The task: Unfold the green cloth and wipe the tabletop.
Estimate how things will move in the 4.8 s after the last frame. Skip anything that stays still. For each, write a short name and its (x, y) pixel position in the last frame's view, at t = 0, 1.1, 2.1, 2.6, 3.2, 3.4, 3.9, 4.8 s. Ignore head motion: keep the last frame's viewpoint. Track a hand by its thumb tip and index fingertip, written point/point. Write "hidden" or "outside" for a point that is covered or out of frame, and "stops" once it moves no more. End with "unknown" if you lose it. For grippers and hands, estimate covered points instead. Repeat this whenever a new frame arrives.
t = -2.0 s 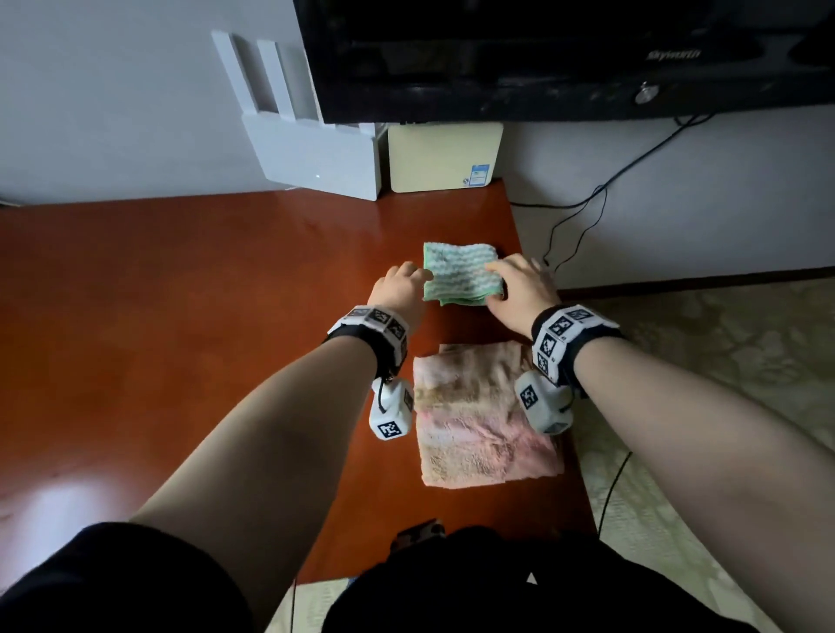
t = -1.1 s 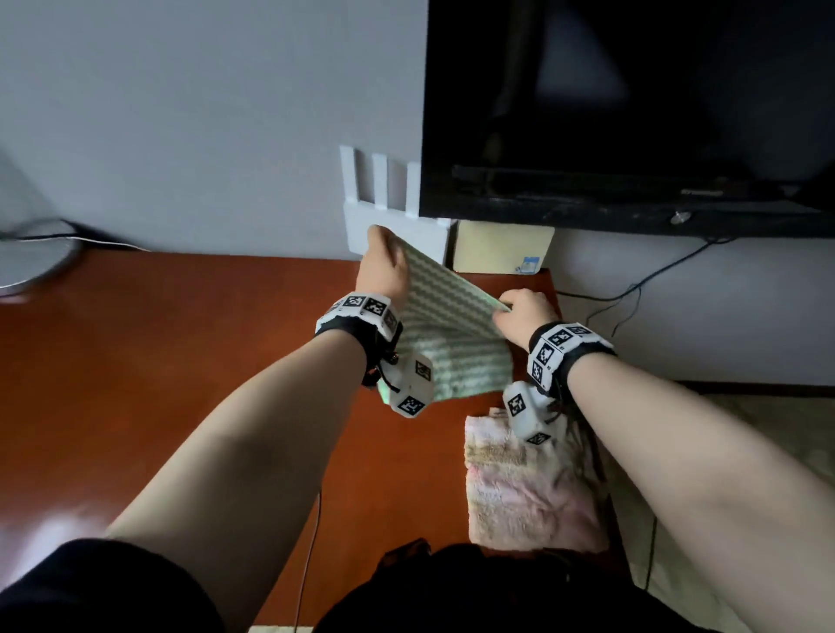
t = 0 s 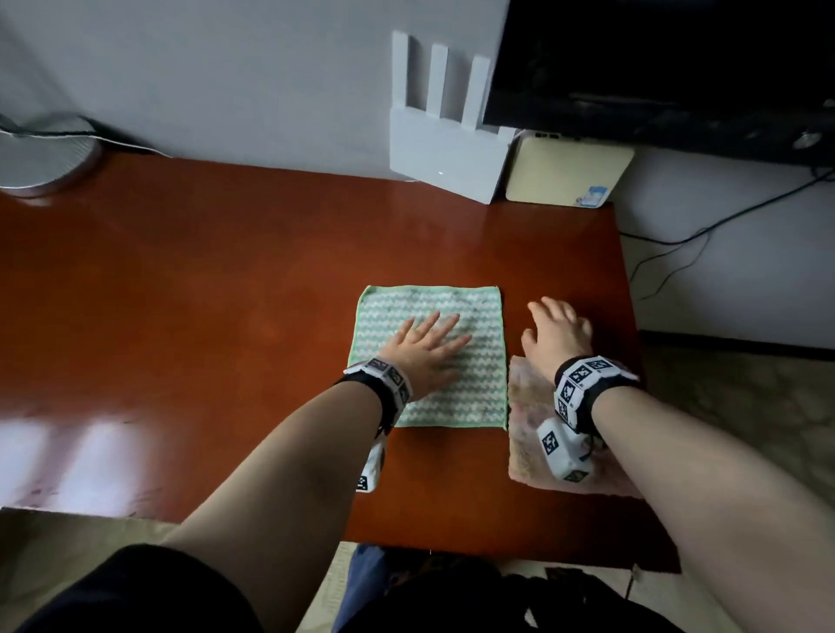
green and white zigzag cloth: (431, 355) (577, 241) (395, 257) (431, 327) (447, 434) (439, 469) (307, 461) (364, 397)
left hand: (456, 369)/(465, 332) (604, 253)/(610, 235) (430, 265)/(419, 241) (472, 345)/(477, 315) (496, 478)/(497, 436) (487, 515)/(495, 470) (355, 491)/(356, 437) (391, 432)/(415, 400)
right hand: (528, 327)/(531, 301) (595, 304)/(621, 294) (516, 300)/(558, 284) (512, 333)/(515, 312) (535, 398)/(556, 367) (519, 423)/(536, 386) (421, 455)/(445, 418) (447, 418)/(464, 387)

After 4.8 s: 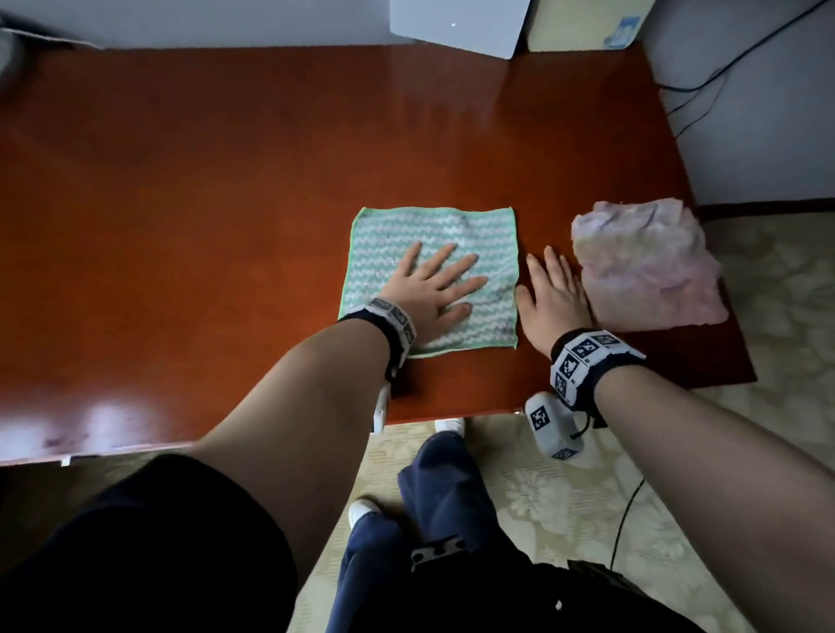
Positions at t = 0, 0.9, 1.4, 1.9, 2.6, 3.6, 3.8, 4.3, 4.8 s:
green and white zigzag cloth: (433, 278) (473, 105) (383, 78) (272, 83) (449, 194) (298, 129) (273, 90) (272, 92) (309, 235)
left hand: (471, 305)/(486, 272) (511, 125)/(515, 102) (422, 80)/(416, 58) (312, 63)/(293, 45) (495, 214)/(497, 185) (343, 137)/(340, 109) (313, 92)/(310, 69) (312, 94)/(313, 73) (347, 251)/(358, 219)
right hand: (523, 283)/(530, 252) (507, 158)/(544, 151) (456, 143)/(504, 128) (445, 142)/(492, 127) (523, 171)/(531, 165) (391, 145)/(416, 122) (381, 130)/(410, 108) (374, 126)/(406, 109) (387, 208)/(396, 169)

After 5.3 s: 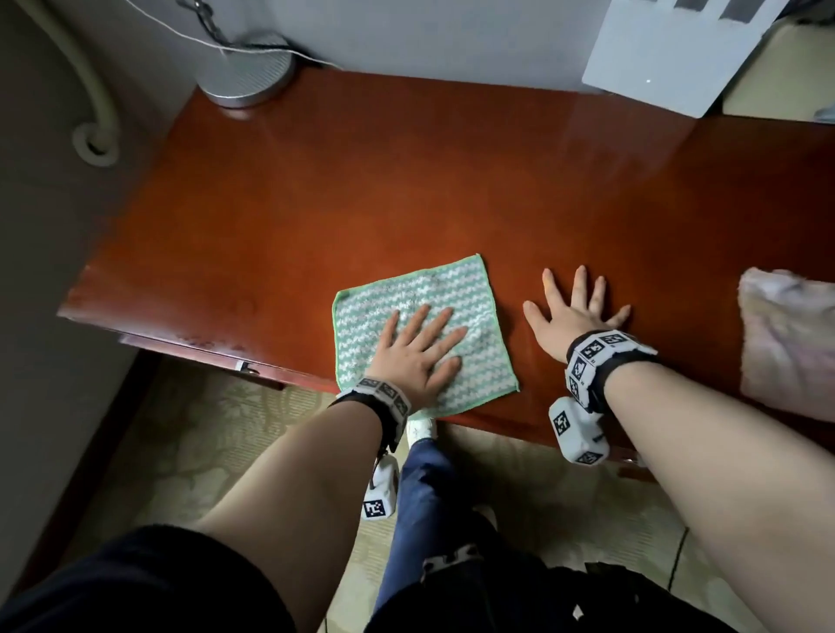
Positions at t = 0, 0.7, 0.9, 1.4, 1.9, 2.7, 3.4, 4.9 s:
green and white zigzag cloth: (421, 337) (295, 305) (237, 295) (256, 287) (403, 287) (456, 144) (338, 95) (323, 142)
left hand: (456, 357)/(464, 322) (333, 307)/(325, 278) (275, 296)/(268, 268) (289, 301)/(297, 270) (421, 316)/(449, 296) (483, 159)/(496, 142) (368, 80)/(362, 67) (353, 149)/(349, 132)
right hand: (527, 303)/(545, 275) (450, 290)/(476, 262) (379, 282)/(406, 253) (357, 288)/(385, 259) (460, 297)/(486, 270) (492, 176)/(522, 151) (445, 126)/(478, 110) (422, 183)/(455, 163)

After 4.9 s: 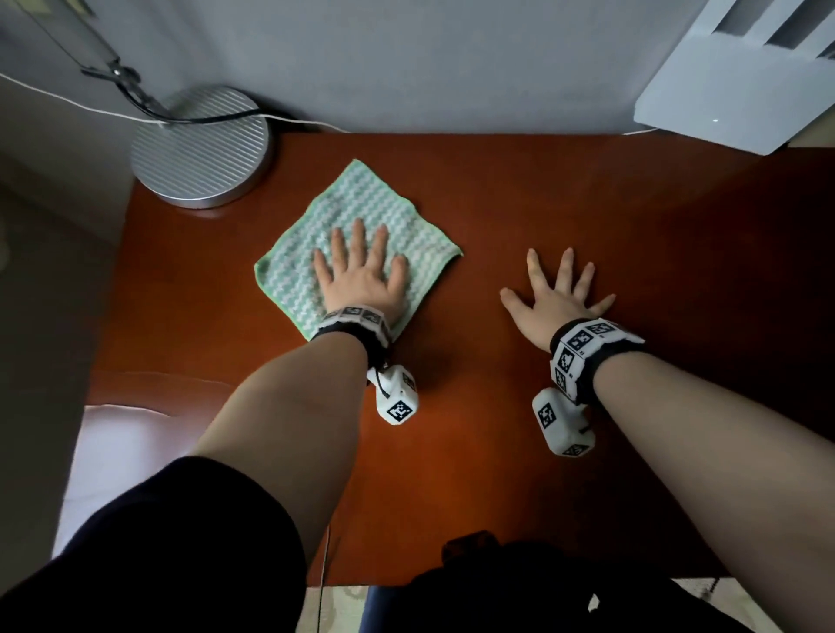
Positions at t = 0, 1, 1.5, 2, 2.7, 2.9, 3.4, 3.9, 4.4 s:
green and white zigzag cloth: (356, 251) (547, 323) (477, 354) (267, 434) (485, 469) (477, 486) (339, 508) (107, 520) (123, 488)
left hand: (402, 259)/(382, 228) (614, 346)/(591, 304) (534, 368)/(512, 327) (323, 436)/(301, 394) (554, 502)/(542, 449) (537, 515)/(525, 461) (397, 533)/(379, 475) (155, 544)/(153, 487) (137, 515)/(168, 465)
right hand: (502, 292)/(528, 254) (619, 361)/(634, 311) (583, 380)/(602, 329) (440, 440)/(465, 385) (570, 515)/(574, 445) (568, 516)/(569, 445) (454, 512)/(479, 448) (301, 509)/(337, 454) (268, 478)/(313, 426)

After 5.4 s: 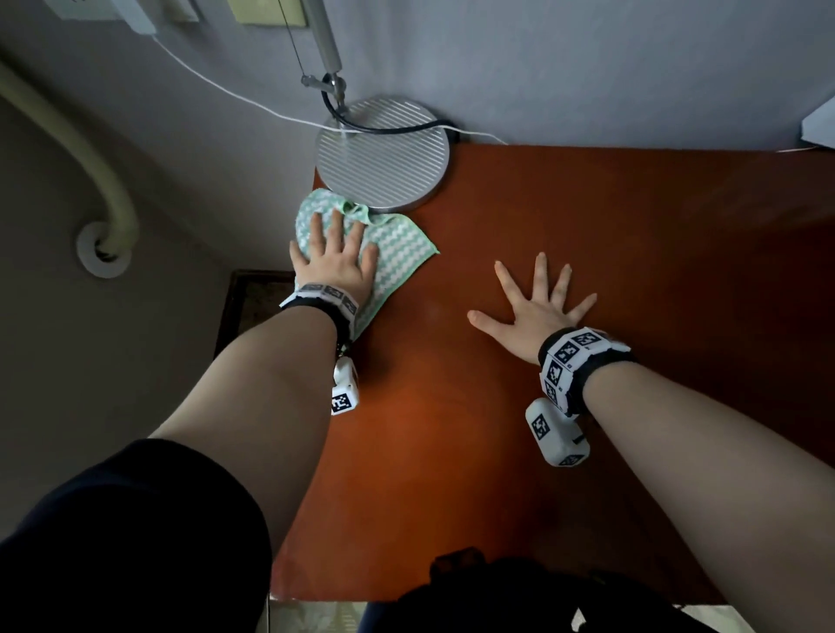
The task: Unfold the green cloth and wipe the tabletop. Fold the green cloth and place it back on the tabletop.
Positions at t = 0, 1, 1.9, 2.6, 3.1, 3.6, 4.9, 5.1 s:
green and white zigzag cloth: (356, 255) (448, 287) (451, 295) (595, 332) outside outside outside outside
left hand: (372, 245)/(358, 221) (486, 313)/(501, 276) (419, 326)/(414, 281) (560, 382)/(566, 326) outside outside outside outside
right hand: (468, 314)/(496, 265) (535, 299)/(550, 254) (448, 324)/(444, 277) (563, 384)/(584, 328) outside outside outside outside

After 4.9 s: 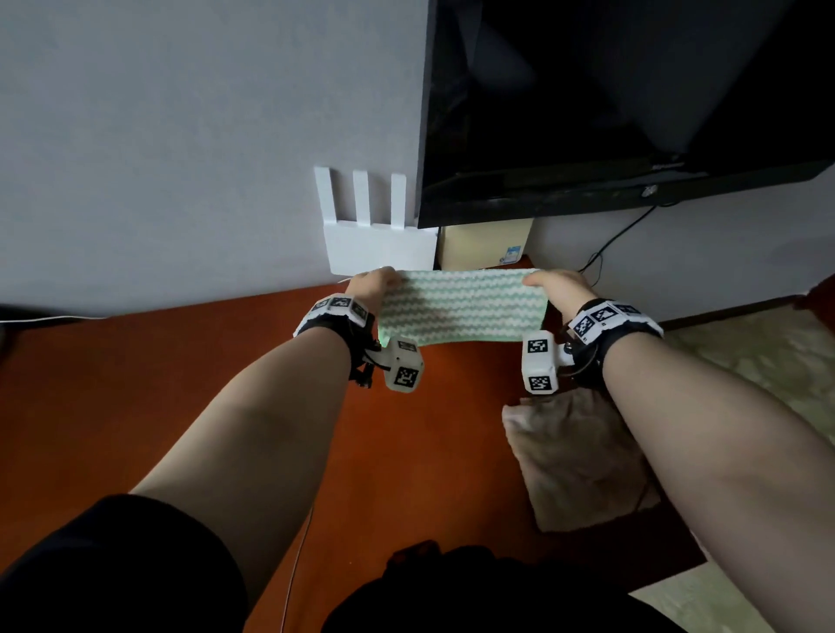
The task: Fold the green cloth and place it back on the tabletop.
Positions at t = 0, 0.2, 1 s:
green and white zigzag cloth: (463, 307) (495, 317) (534, 323)
left hand: (405, 279)/(398, 286) (436, 276)/(429, 284) (510, 313)/(516, 328)
right hand: (514, 281)/(525, 282) (539, 277)/(537, 289) (547, 318)/(535, 317)

